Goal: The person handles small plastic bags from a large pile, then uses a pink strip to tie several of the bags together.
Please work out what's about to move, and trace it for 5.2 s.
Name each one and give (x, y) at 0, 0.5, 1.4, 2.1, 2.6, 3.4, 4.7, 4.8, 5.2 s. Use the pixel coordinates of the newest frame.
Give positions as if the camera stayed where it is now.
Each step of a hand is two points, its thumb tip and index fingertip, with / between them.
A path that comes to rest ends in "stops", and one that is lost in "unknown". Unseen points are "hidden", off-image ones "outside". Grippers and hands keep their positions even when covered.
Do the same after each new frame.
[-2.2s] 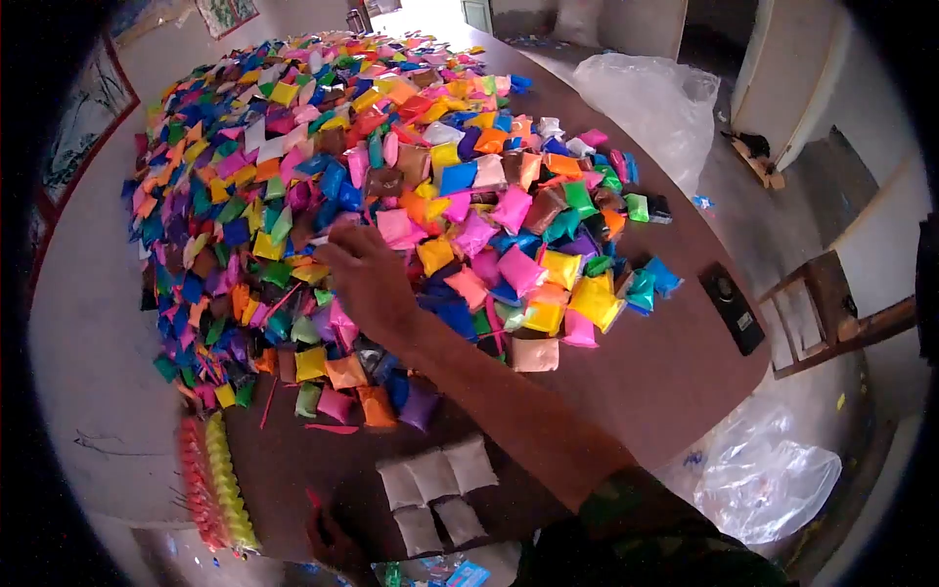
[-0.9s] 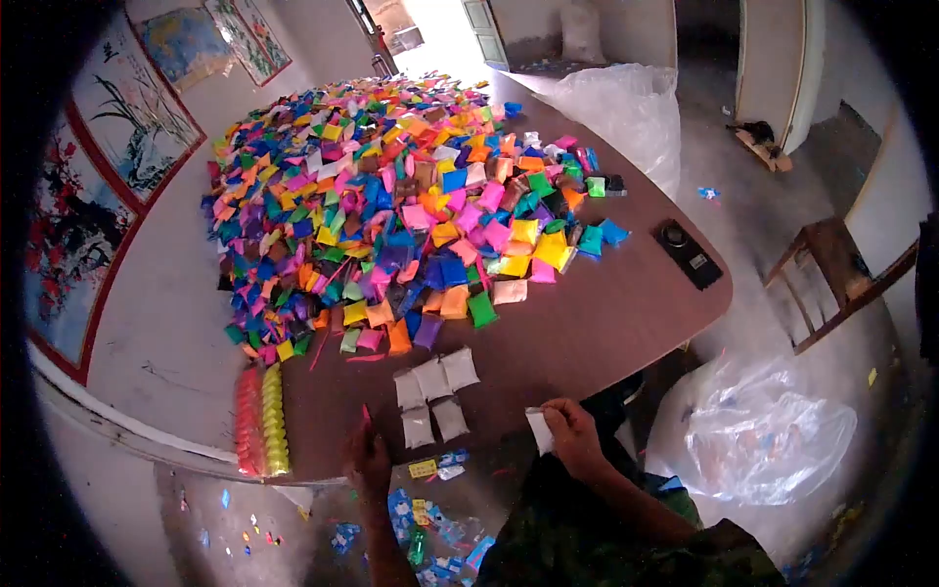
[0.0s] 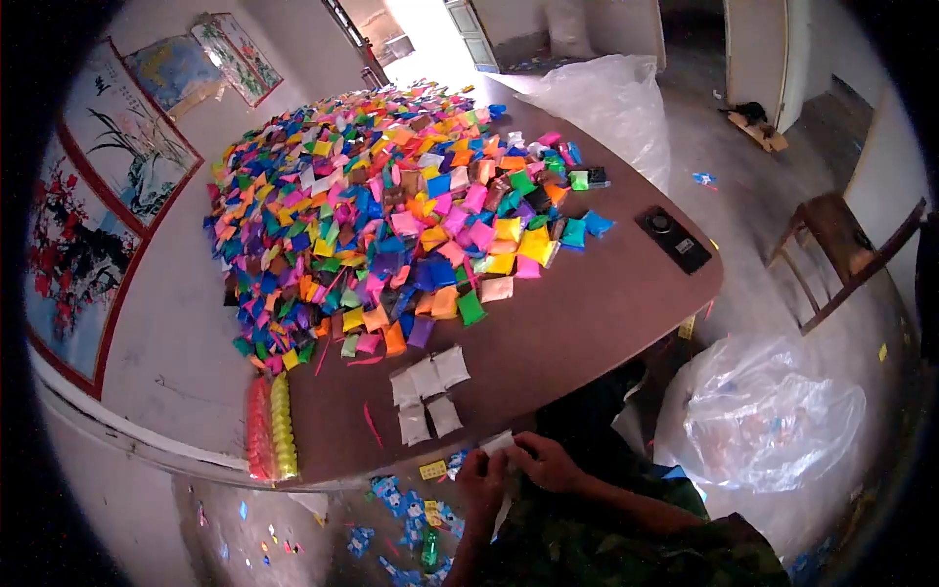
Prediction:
left hand: (499, 454)/(498, 462) (509, 460)/(505, 465) (513, 460)/(516, 458) (512, 453)/(513, 460) (507, 452)/(508, 455) (499, 452)/(499, 452) (518, 456)/(515, 456) (516, 455)/(513, 454) (518, 455)/(512, 445)

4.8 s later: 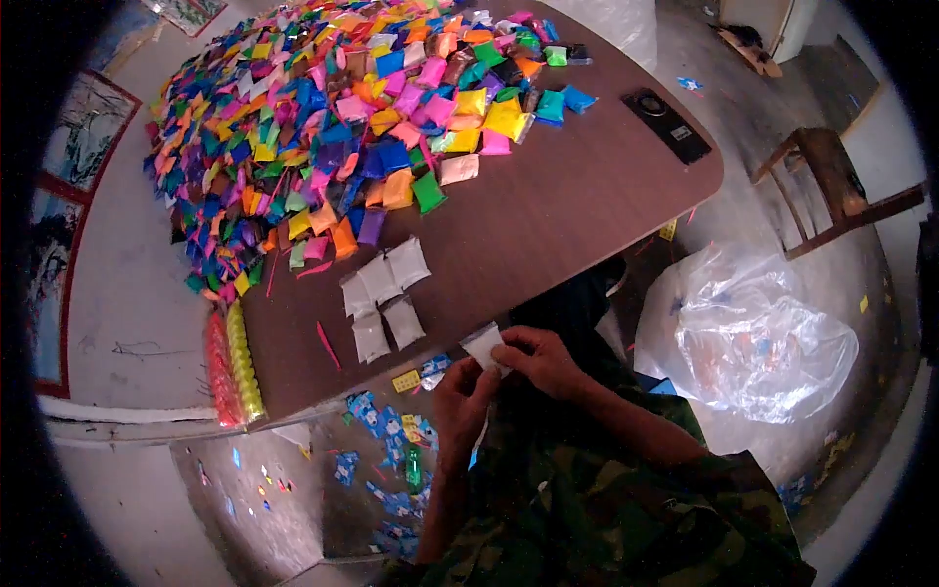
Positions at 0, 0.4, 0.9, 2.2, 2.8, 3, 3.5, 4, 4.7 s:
right hand: (497, 353)/(493, 346) (494, 353)/(491, 345) (495, 357)/(492, 353) (500, 359)/(495, 355) (495, 362)/(492, 352) (495, 361)/(492, 350) (497, 360)/(493, 351) (496, 363)/(494, 356) (503, 373)/(500, 369)

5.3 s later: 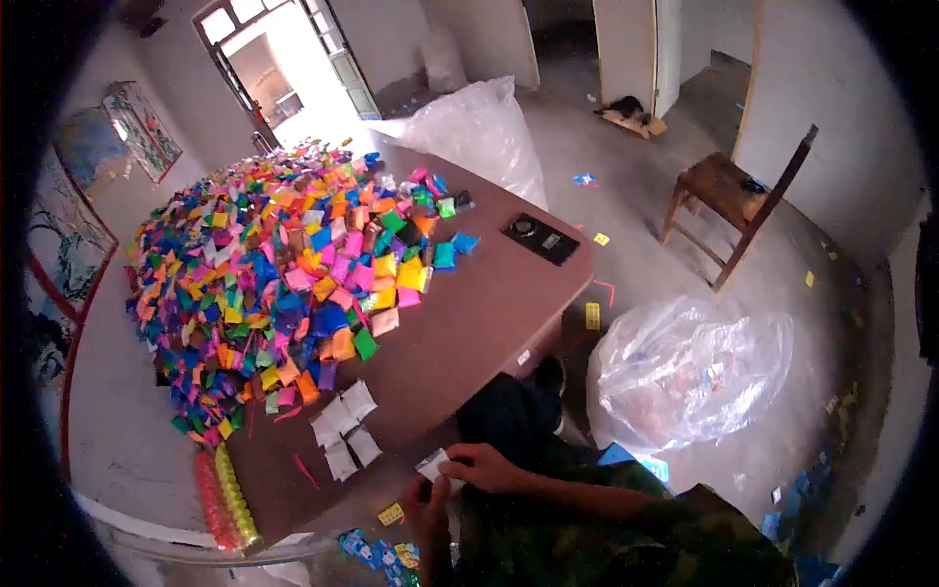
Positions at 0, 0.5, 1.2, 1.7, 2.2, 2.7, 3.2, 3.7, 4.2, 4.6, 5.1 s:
small white plastic bag: (434, 467) (434, 474) (435, 484) (432, 481) (433, 467) (421, 453) (426, 464) (424, 465) (428, 455) stops
left hand: (441, 478)/(442, 481) (444, 485)/(446, 483) (437, 490)/(433, 510) (423, 490)/(426, 493) (430, 460)/(432, 461) (421, 456)/(422, 457) (421, 460)/(420, 459) (420, 459)/(423, 460) (432, 463)/(432, 461) (433, 464)/(430, 460) (438, 469)/(436, 474)
right hand: (444, 469)/(444, 470) (442, 473)/(441, 475) (436, 477)/(437, 479) (439, 482)/(440, 485) (438, 462)/(430, 468) (427, 454)/(422, 456) (437, 468)/(433, 463) (439, 467)/(435, 462) (440, 459)/(436, 456) stops

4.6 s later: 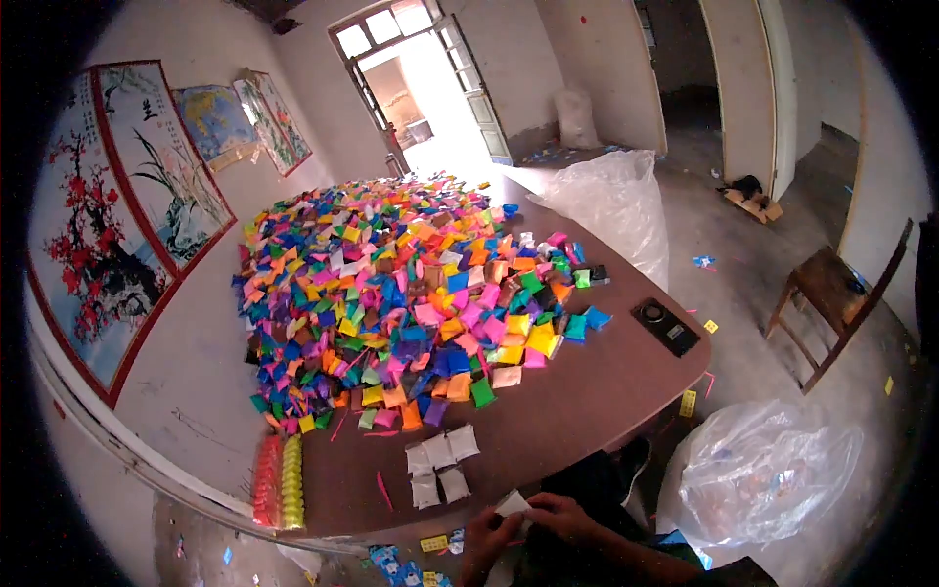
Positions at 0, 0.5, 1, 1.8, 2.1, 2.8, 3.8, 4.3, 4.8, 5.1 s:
small white plastic bag: (514, 506) (514, 505) (513, 505) (510, 514) (501, 514) (502, 510) (513, 509) (503, 473) stops
left hand: (520, 517)/(516, 512) (519, 521)/(514, 525) (514, 509)/(510, 515) (510, 495)/(507, 502) (501, 499)/(500, 505) (498, 492)/(497, 498) (506, 511)/(503, 515) (504, 482)/(500, 478) stops
right hand: (528, 513)/(523, 508) (528, 513)/(525, 505) (524, 509)/(519, 504) (519, 500)/(515, 497) (511, 504)/(508, 502) (511, 495)/(507, 494) (520, 507)/(515, 507) (515, 464)/(511, 464) (514, 456)/(509, 455) (513, 479)/(509, 469)

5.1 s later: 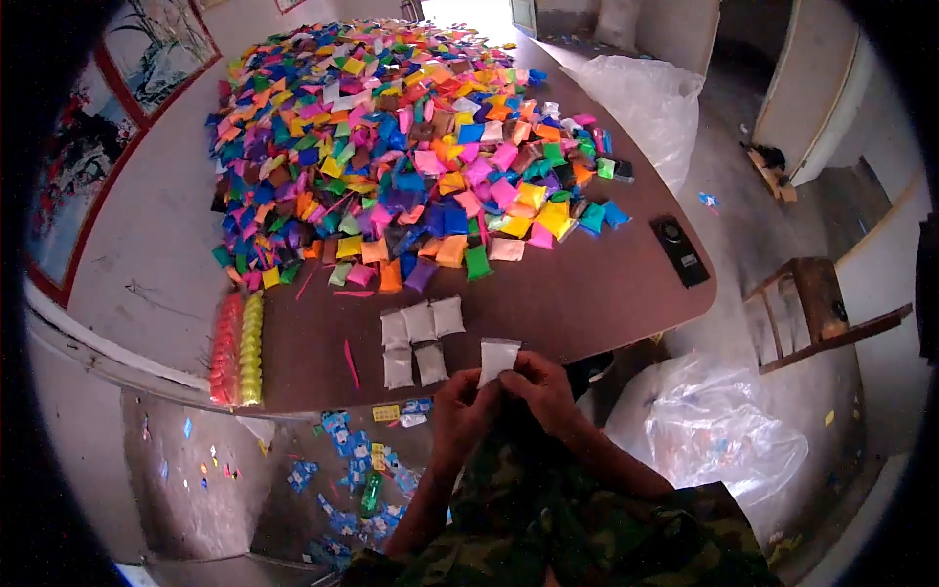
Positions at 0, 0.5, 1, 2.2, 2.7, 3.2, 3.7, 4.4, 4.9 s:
small white plastic bag: (497, 360) (500, 359) (495, 373) (493, 388) (493, 381) (476, 371) (456, 360) stops
left hand: (495, 381)/(492, 374) (491, 379)/(486, 374) (493, 384)/(491, 379) (486, 384)/(486, 387) (488, 394)/(486, 388) (464, 393)/(459, 386) (377, 389)/(380, 385) (368, 390)/(369, 390) (432, 386)/(429, 372)
right hand: (506, 376)/(502, 362) (507, 374)/(504, 365) (507, 385)/(499, 377) (501, 389)/(498, 384) (505, 370)/(501, 372) (486, 370)/(488, 361) (465, 357)/(475, 352) (463, 355)/(473, 349) (473, 379)/(471, 361)

